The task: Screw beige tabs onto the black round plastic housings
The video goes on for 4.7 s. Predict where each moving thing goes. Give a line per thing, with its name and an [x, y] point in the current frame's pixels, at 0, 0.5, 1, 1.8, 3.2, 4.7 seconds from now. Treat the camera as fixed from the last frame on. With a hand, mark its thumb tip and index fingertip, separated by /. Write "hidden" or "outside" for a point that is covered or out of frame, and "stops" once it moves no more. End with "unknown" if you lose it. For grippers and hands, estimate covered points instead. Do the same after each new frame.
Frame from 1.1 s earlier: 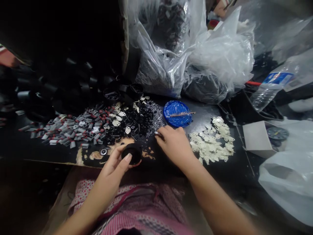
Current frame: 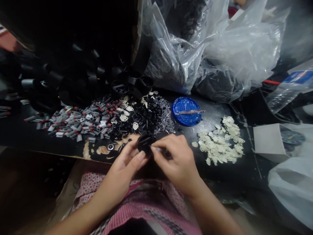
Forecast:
black round plastic housing: [146, 144] [151, 151] [151, 150] [145, 144] [146, 151] hidden
small metal screwdriver: [164, 152] [159, 158] [183, 142] [157, 157] [156, 168] [130, 148]
beige tab: hidden [175, 139] [175, 141] [149, 150] [147, 154] hidden
left hand: [143, 148]/[142, 138] [152, 158]/[152, 149] [146, 150]/[148, 146] [143, 148]/[144, 144] [147, 153]/[142, 151] [110, 166]/[107, 139]
right hand: [155, 148]/[153, 150] [156, 153]/[152, 157] [179, 141]/[179, 143] [154, 155]/[151, 155] [152, 160]/[147, 162] [116, 150]/[117, 148]

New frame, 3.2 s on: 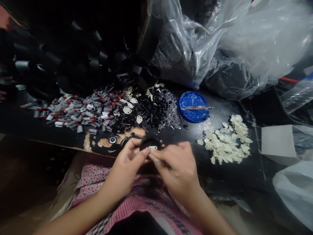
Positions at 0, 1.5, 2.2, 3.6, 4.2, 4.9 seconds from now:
black round plastic housing: hidden [112, 146] [84, 130] [89, 131] [44, 126] [68, 121]
small metal screwdriver: [161, 164] [133, 142] [116, 111] [123, 129] [86, 119] [106, 113]
left hand: [152, 148]/[146, 146] [112, 159]/[109, 131] [83, 131]/[83, 124] [88, 130]/[91, 125] [47, 125]/[44, 118] [70, 120]/[68, 115]
right hand: [156, 156]/[151, 157] [118, 143]/[119, 141] [114, 112]/[117, 111] [115, 129]/[113, 130] [93, 123]/[88, 115] [104, 112]/[109, 113]

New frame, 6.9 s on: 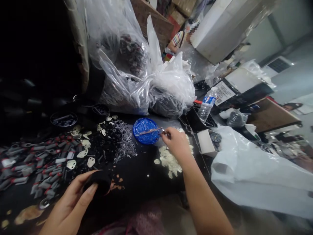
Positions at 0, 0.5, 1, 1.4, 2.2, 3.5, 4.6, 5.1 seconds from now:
black round plastic housing: hidden [98, 182] [97, 182] [118, 170] [113, 175] [111, 182] [79, 184] [81, 181]
small metal screwdriver: [167, 134] [165, 133] [169, 136] [144, 157] [166, 132] [139, 173] [118, 176] [115, 182]
right hand: [163, 134]/[164, 136] [161, 132]/[162, 134] [161, 135]/[162, 138] [140, 157]/[143, 159] [163, 132]/[162, 133] [124, 179]/[124, 175] [104, 178]/[99, 177] [106, 182]/[97, 179]

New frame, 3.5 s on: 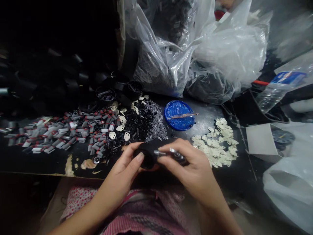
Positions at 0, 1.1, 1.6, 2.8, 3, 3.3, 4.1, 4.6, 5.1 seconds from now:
black round plastic housing: [145, 157] [118, 152] [120, 150] [126, 164] [124, 163] [120, 160] [131, 158] [127, 158] [128, 149]
small metal screwdriver: [175, 155] [152, 153] [149, 158] [150, 171] [145, 166] [140, 164] [165, 140] [160, 145] [156, 159]
left hand: [143, 153]/[145, 147] [117, 148]/[122, 144] [121, 149]/[122, 146] [124, 158]/[128, 154] [123, 155]/[126, 151] [117, 155]/[122, 150] [128, 160]/[131, 150] [125, 155]/[127, 148] [125, 155]/[126, 146]
right hand: [159, 157]/[158, 153] [138, 152]/[134, 150] [140, 156]/[133, 151] [138, 166]/[134, 166] [140, 171]/[133, 164] [142, 174]/[132, 165] [162, 139]/[162, 141] [155, 145]/[156, 148] [143, 156]/[142, 159]

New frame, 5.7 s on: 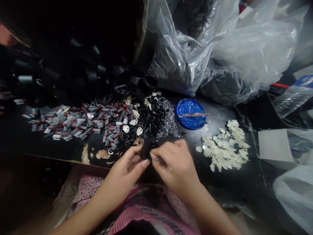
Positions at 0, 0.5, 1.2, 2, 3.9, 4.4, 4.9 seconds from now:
black round plastic housing: [149, 151] [117, 140] [137, 142] [137, 150] hidden hidden hidden
small metal screwdriver: [158, 160] [145, 135] [152, 160] [150, 168] hidden hidden hidden
beige tab: [139, 131] [139, 135] [141, 148] [139, 152] hidden hidden hidden
left hand: [150, 159]/[151, 150] [114, 144]/[120, 136] [133, 149]/[133, 143] [138, 150]/[133, 148] unknown
right hand: [156, 155]/[151, 158] [141, 136]/[140, 138] [144, 152]/[141, 152] [141, 160]/[137, 161] unknown

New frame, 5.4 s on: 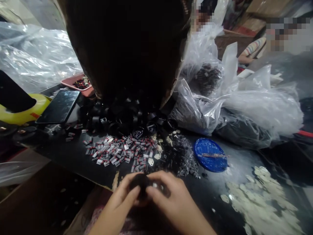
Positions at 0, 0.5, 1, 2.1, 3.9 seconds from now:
black round plastic housing: [140, 185] [132, 164] [143, 174] [147, 167] hidden
small metal screwdriver: [159, 187] [155, 157] [162, 181] [165, 158] [229, 162]
left hand: [139, 184]/[142, 174] [133, 163]/[135, 157] [142, 171]/[142, 165] [148, 166]/[147, 159] unknown
right hand: [150, 184]/[146, 178] [152, 158]/[150, 159] [157, 178]/[150, 172] [168, 159]/[165, 160] [224, 161]/[224, 162]

